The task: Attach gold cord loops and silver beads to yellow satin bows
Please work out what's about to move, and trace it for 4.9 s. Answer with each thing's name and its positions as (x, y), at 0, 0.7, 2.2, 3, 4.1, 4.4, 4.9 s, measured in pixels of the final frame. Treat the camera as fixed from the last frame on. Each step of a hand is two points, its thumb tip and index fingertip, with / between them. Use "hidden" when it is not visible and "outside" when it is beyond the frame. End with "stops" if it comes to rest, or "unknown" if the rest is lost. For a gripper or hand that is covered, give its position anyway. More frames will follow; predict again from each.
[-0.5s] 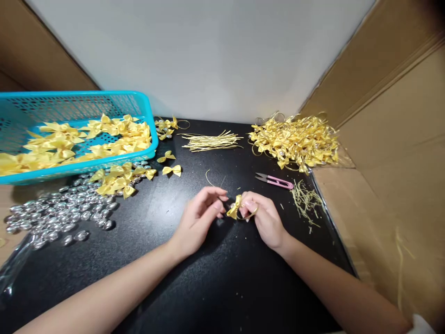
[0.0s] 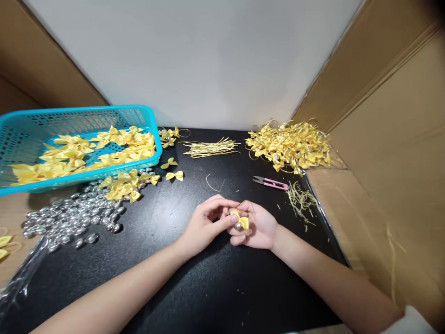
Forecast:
yellow satin bow with silver bead and cord loop: (241, 222) (228, 203) (228, 207) (292, 175) hidden hidden hidden
left hand: (238, 216)/(239, 210) (225, 202)/(222, 199) (227, 212)/(233, 207) (218, 207)/(221, 201) (169, 179)/(172, 180) (160, 175)/(162, 176) (207, 197)/(210, 189)
right hand: (234, 207)/(241, 213) (235, 202)/(239, 206) (226, 214)/(236, 205) (290, 169)/(299, 168) (244, 185)/(240, 180) (219, 193)/(220, 186) (221, 194)/(224, 195)

